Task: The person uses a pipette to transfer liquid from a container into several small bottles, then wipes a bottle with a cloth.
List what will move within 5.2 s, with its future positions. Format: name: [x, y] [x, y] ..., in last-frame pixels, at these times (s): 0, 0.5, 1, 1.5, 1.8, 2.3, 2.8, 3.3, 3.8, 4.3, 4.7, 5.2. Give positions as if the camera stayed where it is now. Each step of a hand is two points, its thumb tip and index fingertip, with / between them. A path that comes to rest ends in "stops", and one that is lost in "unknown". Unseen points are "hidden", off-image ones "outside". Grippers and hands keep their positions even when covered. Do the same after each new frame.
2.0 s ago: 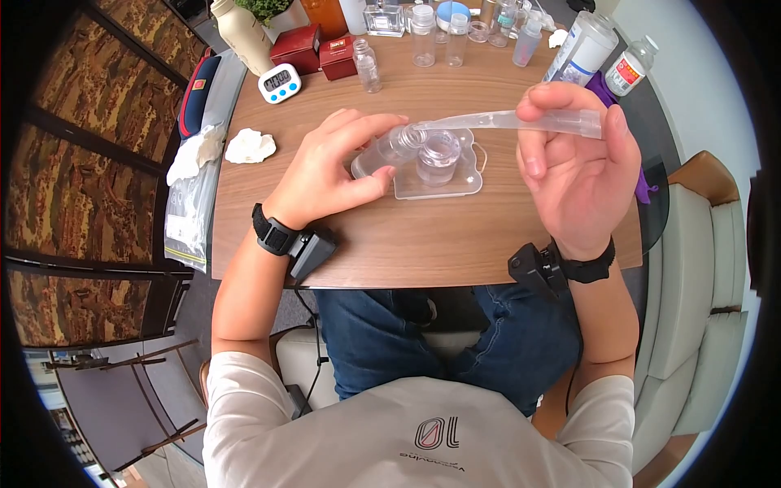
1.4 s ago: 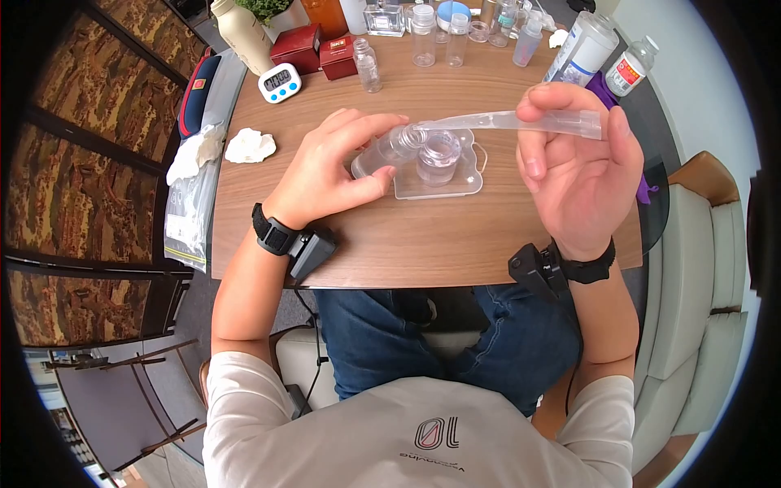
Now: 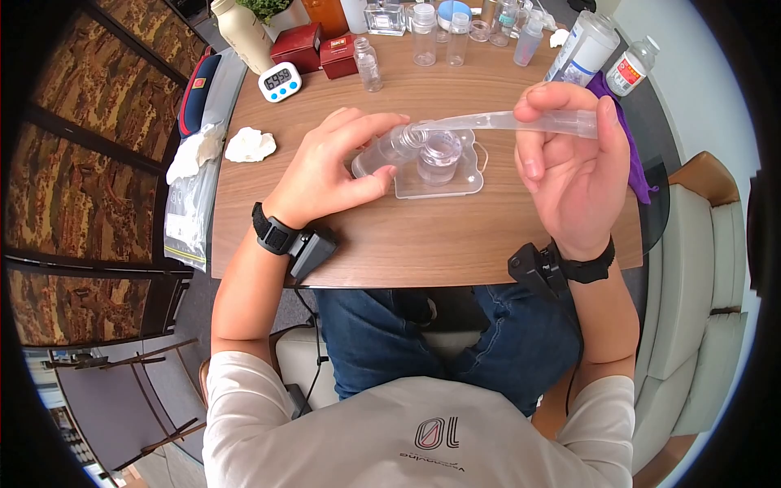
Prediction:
clear plastic pipette: [506, 121] [509, 120] [511, 121] [520, 121] [498, 127] [461, 131] [462, 128] [528, 117] [510, 116] stops
right hand: [616, 100]/[533, 90] [619, 99]/[540, 95] [619, 99]/[543, 95] [631, 104]/[559, 95] [580, 86]/[503, 102] [508, 90]/[449, 109] [502, 88]/[448, 107] [629, 96]/[558, 81] [617, 94]/[535, 80] [620, 94]/[531, 81] stops

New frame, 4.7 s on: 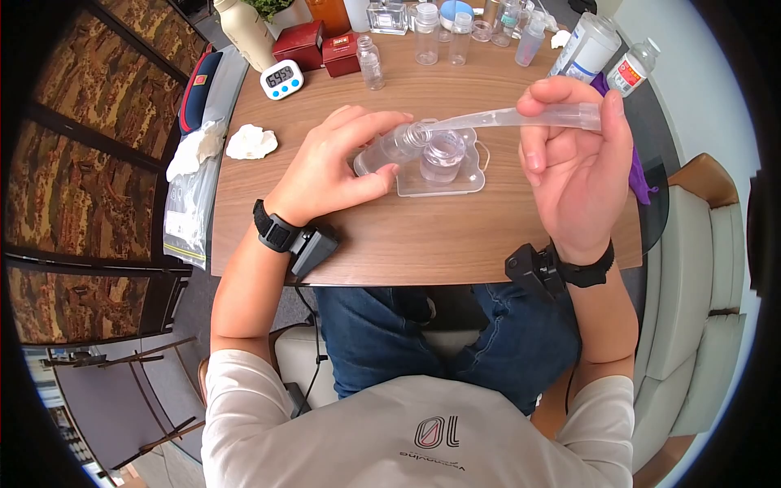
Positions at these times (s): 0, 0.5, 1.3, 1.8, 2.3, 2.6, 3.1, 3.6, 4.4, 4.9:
clear plastic pipette: [510, 117] [509, 117] [467, 124] [467, 128] [533, 116] [519, 118] [505, 117] [504, 118] [483, 126] [467, 127]
small clear plastic bottle: [390, 148] [390, 148] [376, 135] [373, 139] [384, 152] stops
left hand: [387, 167]/[405, 120] [387, 167]/[405, 120] [376, 148]/[364, 111] [377, 157]/[374, 113] [380, 172]/[400, 127] [384, 172]/[406, 124] stops
right hand: [621, 94]/[535, 81] [624, 98]/[534, 85] [509, 85]/[455, 98] [499, 88]/[452, 104] [619, 88]/[557, 99] [620, 95]/[561, 102] [613, 91]/[537, 98] [614, 91]/[535, 100] [535, 79]/[474, 110] [503, 85]/[457, 108]

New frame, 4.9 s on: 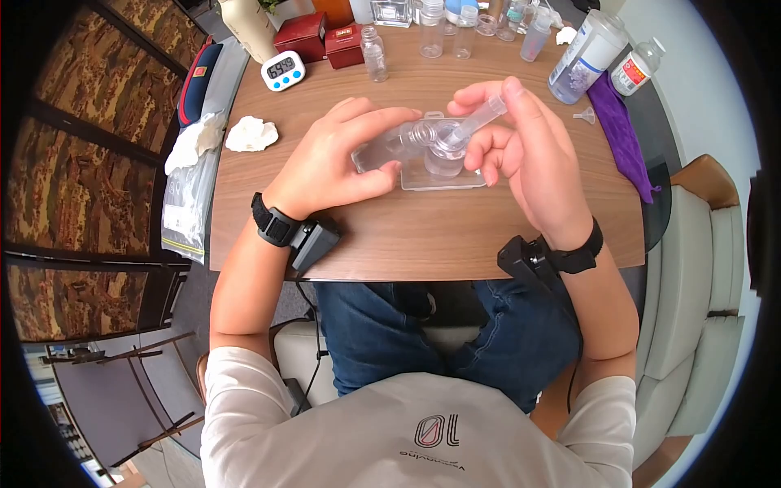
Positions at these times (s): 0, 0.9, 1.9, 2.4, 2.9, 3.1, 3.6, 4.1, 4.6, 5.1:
clear plastic pipette: [476, 121] [475, 122] [515, 111] [516, 111] [516, 111] [544, 117] [476, 122] [476, 122] [475, 123] [538, 108]
right hand: [514, 78]/[465, 101] [510, 83]/[463, 107] [620, 83]/[543, 90] unknown

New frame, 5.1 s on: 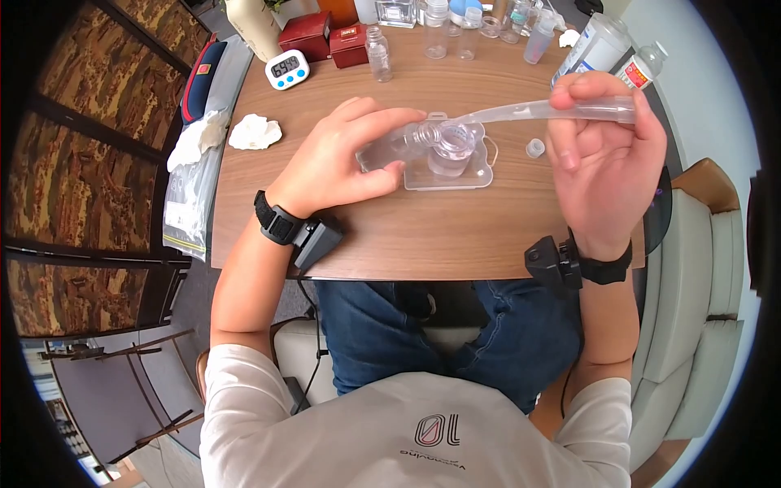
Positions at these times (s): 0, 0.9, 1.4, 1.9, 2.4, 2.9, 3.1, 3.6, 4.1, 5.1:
clear plastic pipette: [542, 110] [529, 113] [522, 114] [503, 117] [520, 118] [482, 121] [482, 121] [482, 121] [541, 114] [530, 114]

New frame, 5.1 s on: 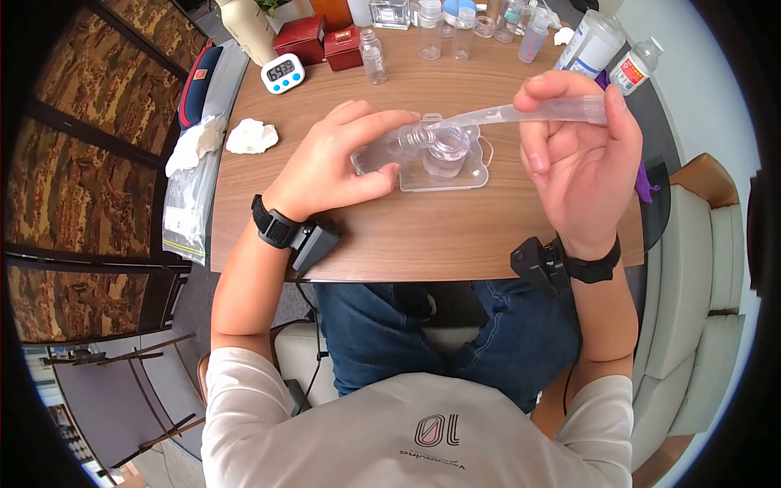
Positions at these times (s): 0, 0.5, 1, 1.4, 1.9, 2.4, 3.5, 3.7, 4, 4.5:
clear plastic pipette: [522, 113] [516, 114] [534, 116] [474, 122] [474, 122] [474, 122] [514, 115] stops

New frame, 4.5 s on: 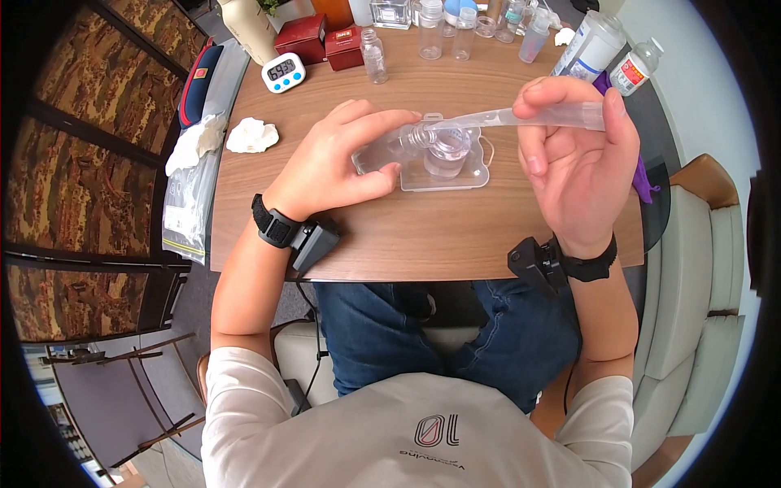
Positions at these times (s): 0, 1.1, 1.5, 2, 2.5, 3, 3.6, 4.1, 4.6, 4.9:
clear plastic pipette: [515, 116] [491, 120] [475, 122] [475, 123] [514, 117] [514, 115] [517, 116] [516, 116] [511, 119] [504, 119]
right hand: [617, 90]/[529, 94] [556, 76]/[486, 96] [514, 78]/[457, 106] [514, 79]/[455, 104] [577, 81]/[510, 91] [616, 89]/[529, 83] [627, 91]/[531, 88] [624, 90]/[528, 89] [608, 88]/[524, 91] [602, 85]/[517, 89]

